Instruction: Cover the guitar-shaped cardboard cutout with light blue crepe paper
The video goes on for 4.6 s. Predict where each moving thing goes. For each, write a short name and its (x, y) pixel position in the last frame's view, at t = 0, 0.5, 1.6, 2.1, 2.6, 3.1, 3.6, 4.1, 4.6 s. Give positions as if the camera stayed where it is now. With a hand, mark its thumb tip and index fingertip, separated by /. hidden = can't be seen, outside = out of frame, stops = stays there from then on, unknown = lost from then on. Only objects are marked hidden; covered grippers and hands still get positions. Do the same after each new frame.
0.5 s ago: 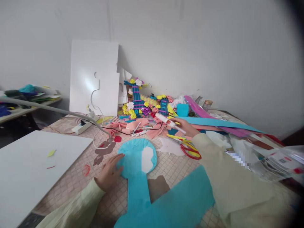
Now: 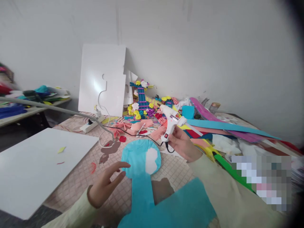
white hot glue gun: (170, 120) (164, 96) (54, 126) (74, 129) (87, 130) (86, 130) (83, 132) (90, 133) (90, 133)
left hand: (124, 173)/(129, 168) (114, 122)/(118, 121) (68, 129)/(71, 132) unknown
right hand: (168, 135)/(167, 129) (155, 113)/(160, 107) (168, 132)/(166, 128) (189, 144)/(186, 141) (208, 156)/(206, 153) (212, 162)/(208, 158) (204, 170)/(201, 167) (191, 199)/(189, 197) (201, 195)/(199, 190)

